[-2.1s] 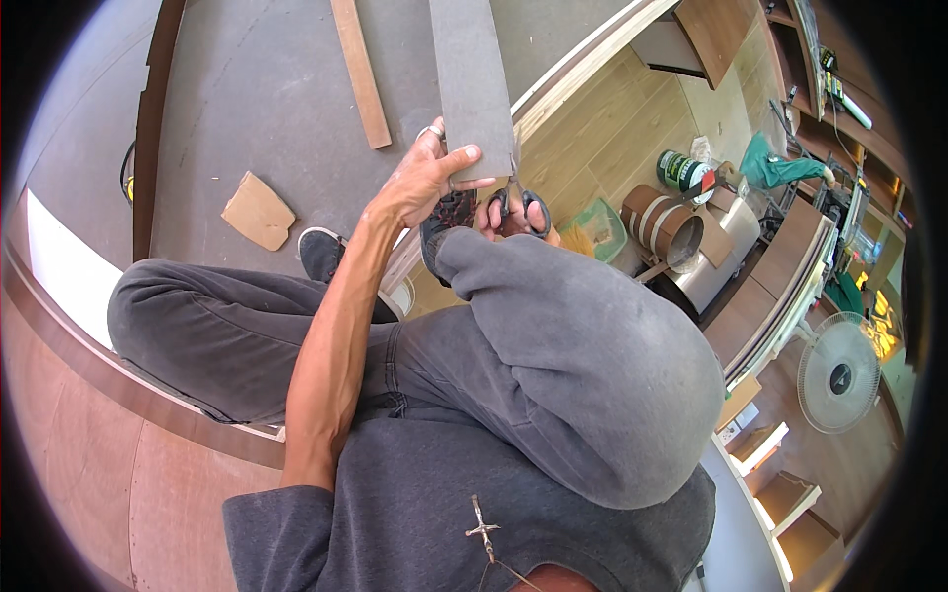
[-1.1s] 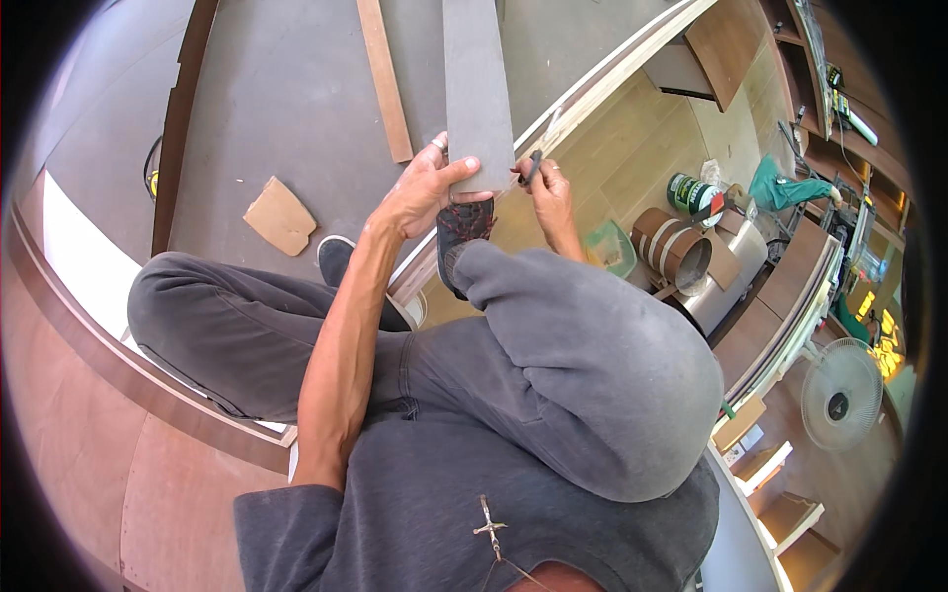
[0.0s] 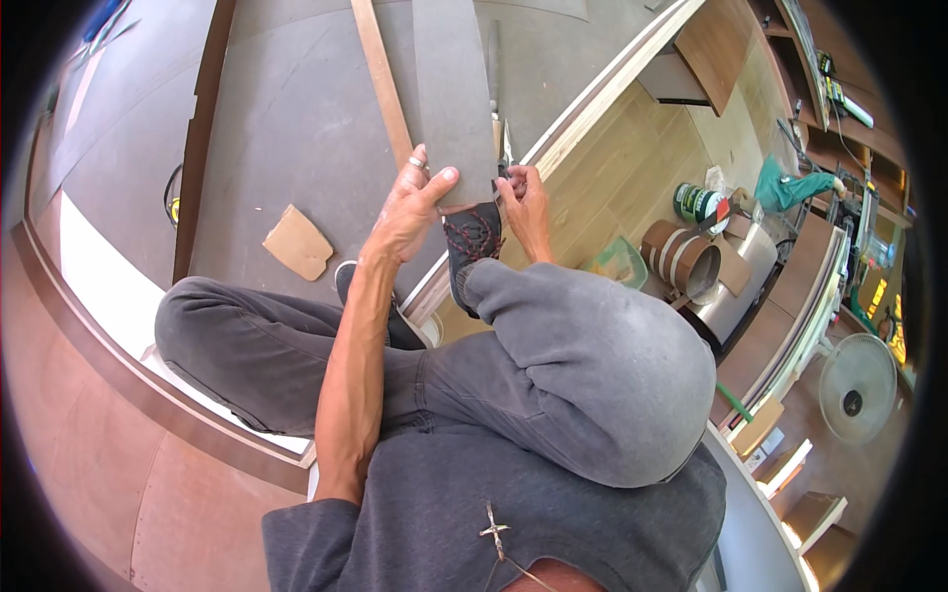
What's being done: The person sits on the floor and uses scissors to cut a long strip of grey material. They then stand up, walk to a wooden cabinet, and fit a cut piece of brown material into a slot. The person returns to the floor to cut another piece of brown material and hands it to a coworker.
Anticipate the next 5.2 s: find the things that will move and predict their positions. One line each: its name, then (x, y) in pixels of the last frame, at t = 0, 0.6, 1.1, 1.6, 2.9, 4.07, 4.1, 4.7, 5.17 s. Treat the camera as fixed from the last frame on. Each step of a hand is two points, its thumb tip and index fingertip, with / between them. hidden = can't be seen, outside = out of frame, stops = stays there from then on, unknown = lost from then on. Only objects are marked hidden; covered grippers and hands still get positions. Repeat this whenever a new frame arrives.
long laminate strip, grey on one side and brown on the other: (452, 89) (510, 77) (516, 86) (515, 93) (508, 102) (502, 106) stops
dark-handled scissors: (505, 166) (540, 202) (563, 221) (559, 212) (553, 217) (544, 220) stops
left hand: (454, 168)/(446, 143) (526, 152)/(478, 126) (534, 151)/(506, 118) (537, 155)/(504, 124) (524, 161)/(493, 132) (514, 165)/(478, 135) (514, 165)/(478, 135) (511, 163)/(495, 132) (516, 167)/(502, 136)
right hand: (500, 180)/(510, 172) (535, 212)/(540, 209) (561, 244)/(556, 240) (553, 231)/(551, 230) (548, 229)/(545, 234) (535, 233)/(538, 240) (534, 233)/(537, 240) (528, 234)/(532, 237) (533, 224)/(531, 232)

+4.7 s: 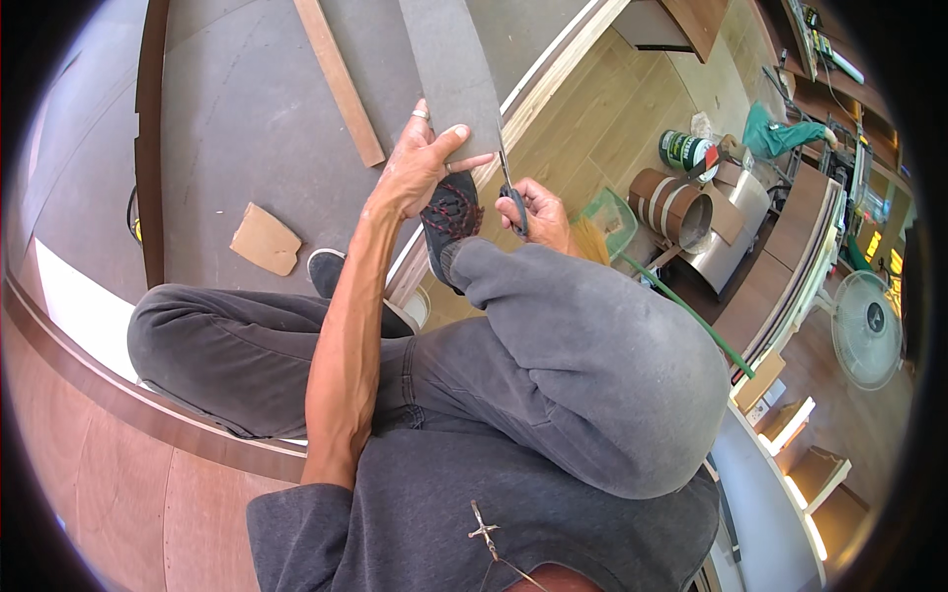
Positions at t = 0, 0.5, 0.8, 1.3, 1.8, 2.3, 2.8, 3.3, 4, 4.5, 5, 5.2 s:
long laminate strip, grey on one side and brown on the other: (450, 67) (453, 73) (451, 73) (445, 69) (442, 67) (439, 68) (437, 69) (436, 63) (437, 68) (437, 70) (418, 59) (408, 36)
dark-handled scissors: (510, 185) (509, 181) (506, 182) (502, 182) (497, 180) (496, 175) (492, 169) (493, 171) (491, 170) (495, 165) (491, 142) (473, 135)
left hand: (470, 127)/(452, 96) (476, 132)/(459, 98) (472, 133)/(455, 99) (464, 132)/(450, 105) (465, 132)/(424, 109) (459, 133)/(429, 110) (461, 136)/(426, 110) (459, 137)/(448, 107) (462, 134)/(429, 108) (459, 135)/(420, 113) (435, 128)/(432, 106) (406, 114)/(421, 105)
right hand: (498, 201)/(504, 204) (502, 191)/(503, 198) (499, 193)/(503, 202) (493, 195)/(500, 203) (488, 194)/(495, 202) (499, 187)/(489, 197) (492, 180)/(487, 188) (491, 187)/(490, 191) (484, 184)/(490, 190) (500, 178)/(484, 187) (484, 151)/(510, 150) (481, 144)/(495, 138)

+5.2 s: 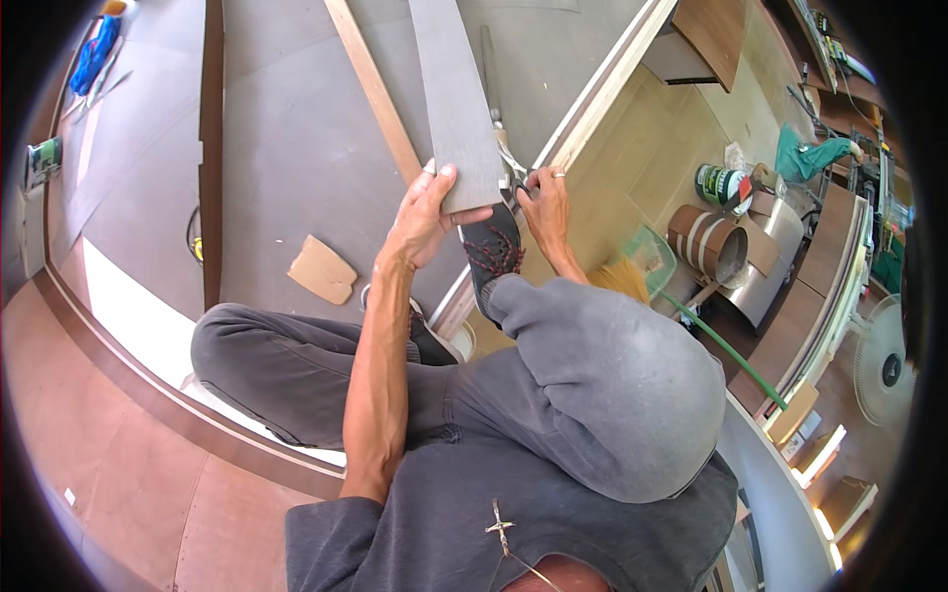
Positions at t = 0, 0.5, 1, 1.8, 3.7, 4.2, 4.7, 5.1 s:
long laminate strip, grey on one side and brown on the other: (452, 92) outside hidden hidden hidden hidden hidden hidden
left hand: (454, 164)/(467, 155) (405, 147)/(439, 150) (140, 138)/(214, 90) (274, 139)/(331, 95) unknown
right hand: (522, 189)/(535, 183) (496, 83)/(516, 30) unknown

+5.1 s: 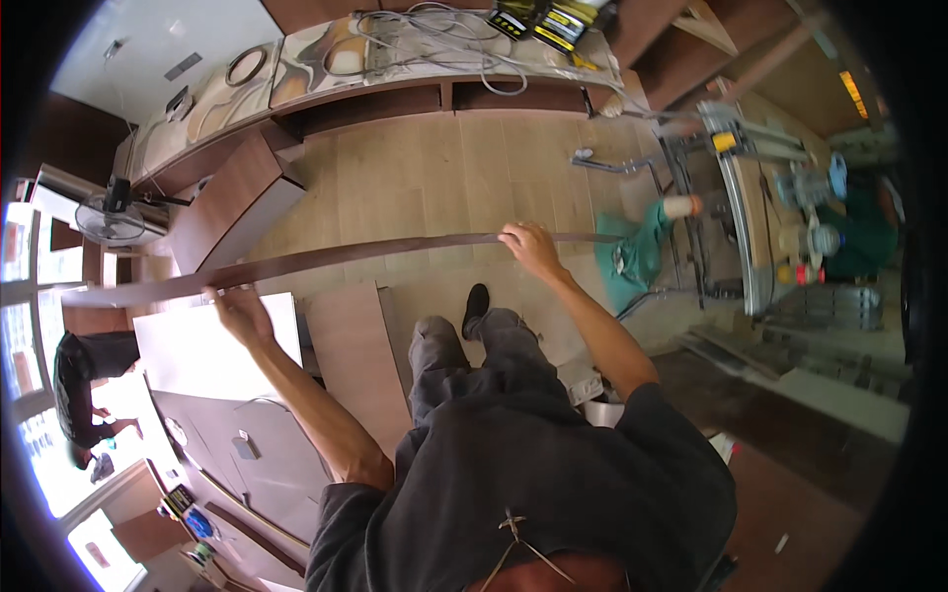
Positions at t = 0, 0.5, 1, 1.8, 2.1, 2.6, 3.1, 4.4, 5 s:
long laminate strip, grey on one side and brown on the other: (326, 256) (374, 186) (421, 161) (398, 144) (387, 133) (387, 126) (391, 125) (420, 117) (443, 114)
left hand: (206, 295)/(213, 272) (322, 184)/(323, 201) (378, 156)/(376, 179) (382, 131)/(378, 150) (354, 127)/(342, 146) (343, 124)/(332, 134) (341, 124)/(328, 132) (332, 129)/(329, 133) (351, 122)/(352, 124)
right hand: (501, 236)/(507, 234) (508, 151)/(510, 151) (516, 133)/(517, 134) (491, 133)/(492, 133) (488, 137)/(489, 136) (493, 142)/(494, 141) (490, 137)/(491, 136) (475, 110)/(486, 109) (442, 113)/(446, 115)

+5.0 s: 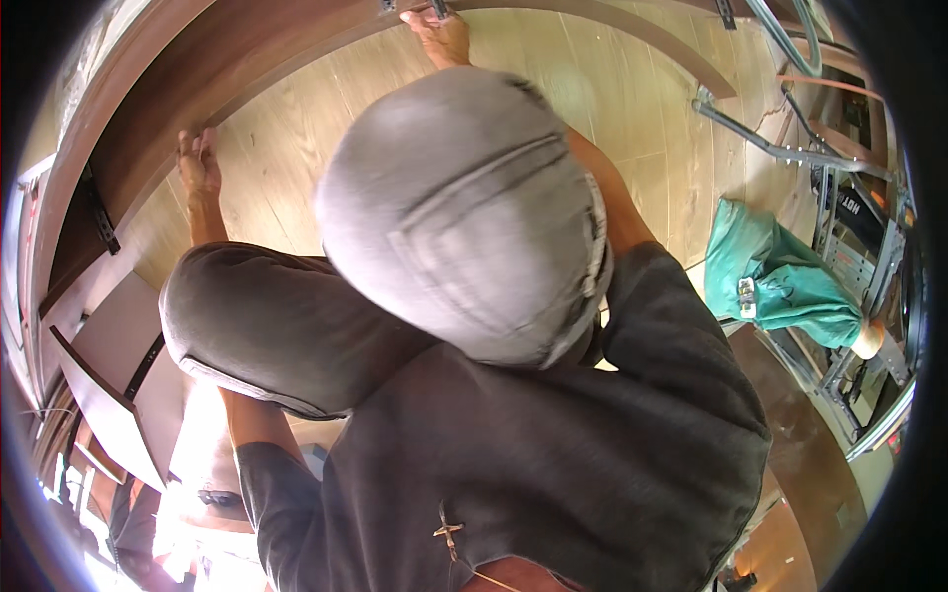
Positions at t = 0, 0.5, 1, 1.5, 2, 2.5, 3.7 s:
left hand: (180, 139)/(189, 133) (200, 112)/(200, 109) (243, 70)/(239, 55) (355, 31)/(349, 19) stops
right hand: (401, 16)/(414, 17) (382, 14)/(399, 11) (375, 17)/(395, 13) (383, 20)/(395, 18) (382, 20)/(394, 18) (383, 21)/(398, 19) (364, 18)/(369, 19)

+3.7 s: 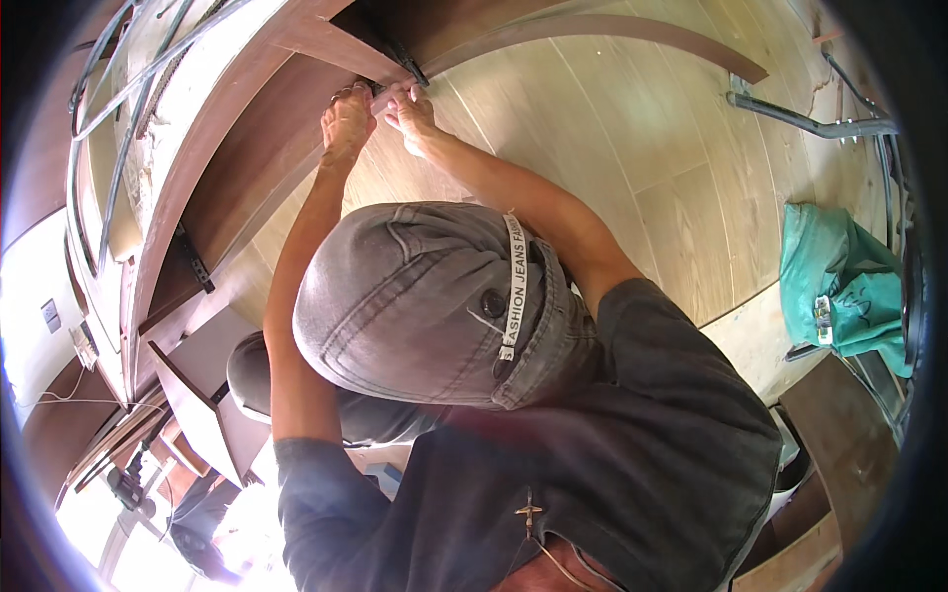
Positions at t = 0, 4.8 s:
long laminate strip, grey on one side and brown on the other: (412, 78) (292, 201)
left hand: (369, 103)/(366, 96) (223, 263)/(221, 282)
right hand: (384, 89)/(394, 86) (468, 70)/(467, 73)

